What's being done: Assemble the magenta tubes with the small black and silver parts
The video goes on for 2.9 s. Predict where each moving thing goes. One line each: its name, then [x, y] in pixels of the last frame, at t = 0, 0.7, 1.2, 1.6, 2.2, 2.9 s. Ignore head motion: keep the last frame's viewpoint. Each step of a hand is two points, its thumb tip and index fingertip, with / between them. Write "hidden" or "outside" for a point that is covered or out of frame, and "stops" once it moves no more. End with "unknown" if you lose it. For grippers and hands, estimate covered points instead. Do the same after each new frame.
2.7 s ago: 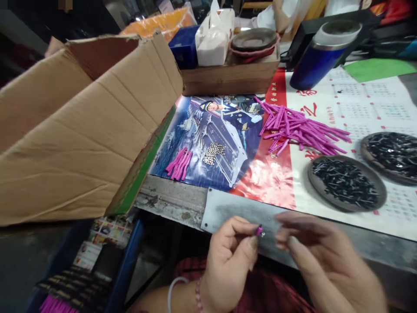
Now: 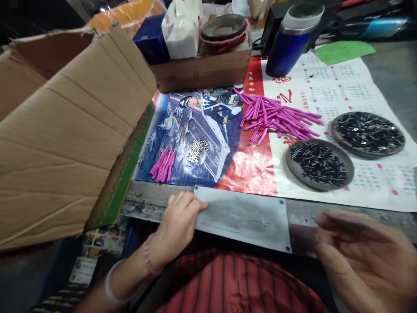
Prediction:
magenta tube: hidden hidden [238, 215] [242, 225] [240, 227] [247, 237]
left hand: [201, 209]/[214, 209] [235, 212]/[247, 215] [237, 223]/[239, 220] [234, 234]/[242, 229] [234, 235]/[240, 234] [238, 243]/[246, 239]
right hand: [306, 230]/[318, 217] [255, 230]/[250, 234] [239, 216]/[237, 223] [241, 221]/[243, 235] [240, 229]/[241, 231] [254, 227]/[256, 241]

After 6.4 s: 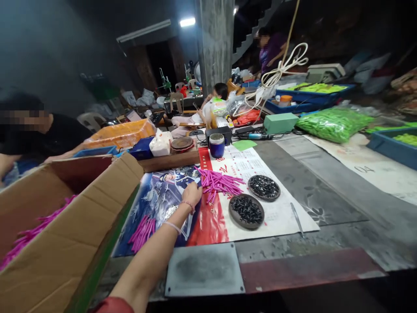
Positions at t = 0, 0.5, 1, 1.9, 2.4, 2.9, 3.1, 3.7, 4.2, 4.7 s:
magenta tube: hidden [195, 193] outside [216, 306] [214, 294] [210, 289] [213, 295] [217, 304] outside outside
left hand: [203, 189]/[198, 186] [196, 201]/[195, 202] unknown

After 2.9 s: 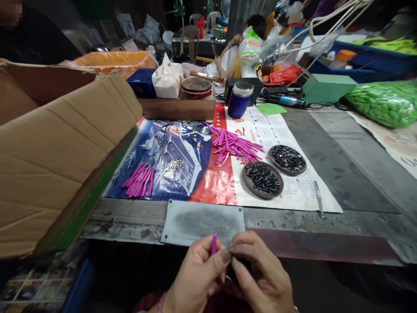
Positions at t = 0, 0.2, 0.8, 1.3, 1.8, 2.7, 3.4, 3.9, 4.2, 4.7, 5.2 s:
magenta tube: [214, 247] [215, 252] [219, 260] [232, 275] [229, 283] [229, 278] [216, 272] [223, 272] [231, 275] [233, 278] [219, 274]
left hand: [231, 246]/[223, 261] [235, 254]/[228, 266] [235, 265]/[233, 278] [229, 280]/[233, 283] [225, 279]/[228, 284] [223, 274]/[226, 280] [208, 271]/[211, 272] [221, 287]/[220, 275] [229, 291]/[226, 280] [223, 282]/[229, 282] [239, 292]/[235, 276]
right hand: [237, 260]/[230, 253] [233, 264]/[230, 244] [239, 271]/[233, 276] [238, 268]/[237, 276] [234, 282]/[229, 285] [231, 265]/[246, 291] [221, 260]/[232, 281] [225, 263]/[229, 289] [233, 262]/[229, 285] [231, 270]/[240, 285] [233, 264]/[242, 281]

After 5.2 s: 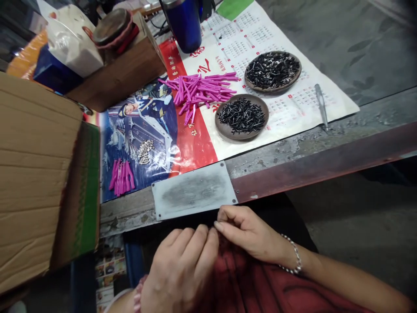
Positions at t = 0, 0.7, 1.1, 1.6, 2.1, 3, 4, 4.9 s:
magenta tube: [203, 236] [188, 235] [163, 231] [153, 234] [154, 228] [162, 224] [159, 224] [177, 215]
small black pin: hidden [194, 232] [166, 226] [155, 229] [156, 222] [164, 219] [160, 219] [177, 210]
left hand: [212, 252]/[217, 233] [182, 236]/[192, 238] [155, 231]/[173, 230] [143, 235]/[163, 231] [143, 231]/[164, 226] [151, 229]/[168, 222] [149, 230]/[168, 222] [171, 216]/[184, 211]
right hand: [214, 224]/[228, 233] [196, 229]/[205, 240] [182, 189]/[189, 193] [154, 153]/[158, 152] [160, 155]/[163, 159] [158, 157]/[160, 160] [157, 158]/[160, 156] [188, 211]/[182, 217]

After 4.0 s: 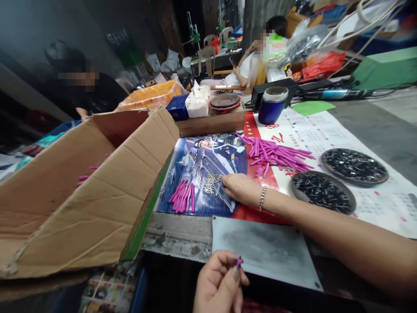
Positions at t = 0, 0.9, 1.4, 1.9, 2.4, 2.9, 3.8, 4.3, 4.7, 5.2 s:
magenta tube: [238, 263] [271, 264] [289, 266] [292, 270] [291, 270] [296, 276] [305, 290] [297, 288] [289, 282] [283, 287]
small black pin: [240, 257] [271, 258] [288, 258] [291, 262] [291, 264] [296, 270] [305, 284] [297, 282] hidden hidden
small silver part: hidden hidden [301, 266] hidden hidden hidden hidden [301, 289] [295, 290] [288, 292]
left hand: [238, 266]/[240, 265] [272, 262]/[272, 263] [295, 265]/[290, 265] [297, 276]/[291, 274] [294, 277]/[295, 281] [301, 289]/[306, 302] [296, 301]/[310, 302] [289, 298]/[301, 302] [284, 295]/[294, 304] [274, 290]/[284, 295]
right hand: [224, 189]/[226, 188] [292, 267]/[282, 271] [309, 270]/[305, 269] [303, 273]/[298, 275] [295, 273]/[293, 273] [305, 271]/[300, 289] [303, 292]/[303, 310] [298, 290]/[292, 301] [294, 279]/[290, 291] [291, 266]/outside

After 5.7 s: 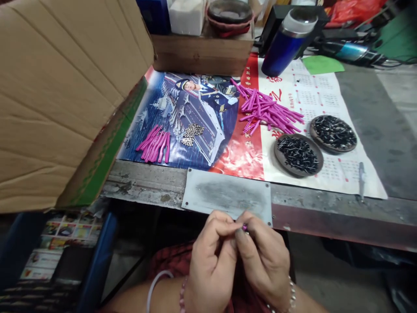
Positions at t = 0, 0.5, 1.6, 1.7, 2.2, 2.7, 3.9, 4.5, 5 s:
magenta tube: [244, 228] [245, 226] [254, 229] [257, 229] [263, 235] [257, 239] [247, 234] [255, 235] [259, 233]
small black pin: hidden hidden [255, 224] [259, 226] [264, 231] [258, 234] hidden hidden [261, 229]
small silver part: [248, 232] hidden [258, 233] [261, 234] [266, 238] [260, 241] hidden hidden [263, 237]
left hand: [233, 233]/[243, 238] [237, 234]/[247, 238] [244, 235]/[257, 236] [247, 235]/[261, 236] [253, 241]/[267, 242] [246, 243]/[259, 248] [238, 239]/[248, 242] [245, 241]/[256, 245] [247, 241]/[261, 238]
right hand: [238, 228]/[240, 246] [251, 224]/[247, 255] [257, 226]/[259, 234] [255, 231]/[256, 248] [265, 241]/[261, 258] [256, 245]/[250, 251] [247, 232]/[242, 245] [259, 241]/[251, 264] [256, 239]/[260, 253]

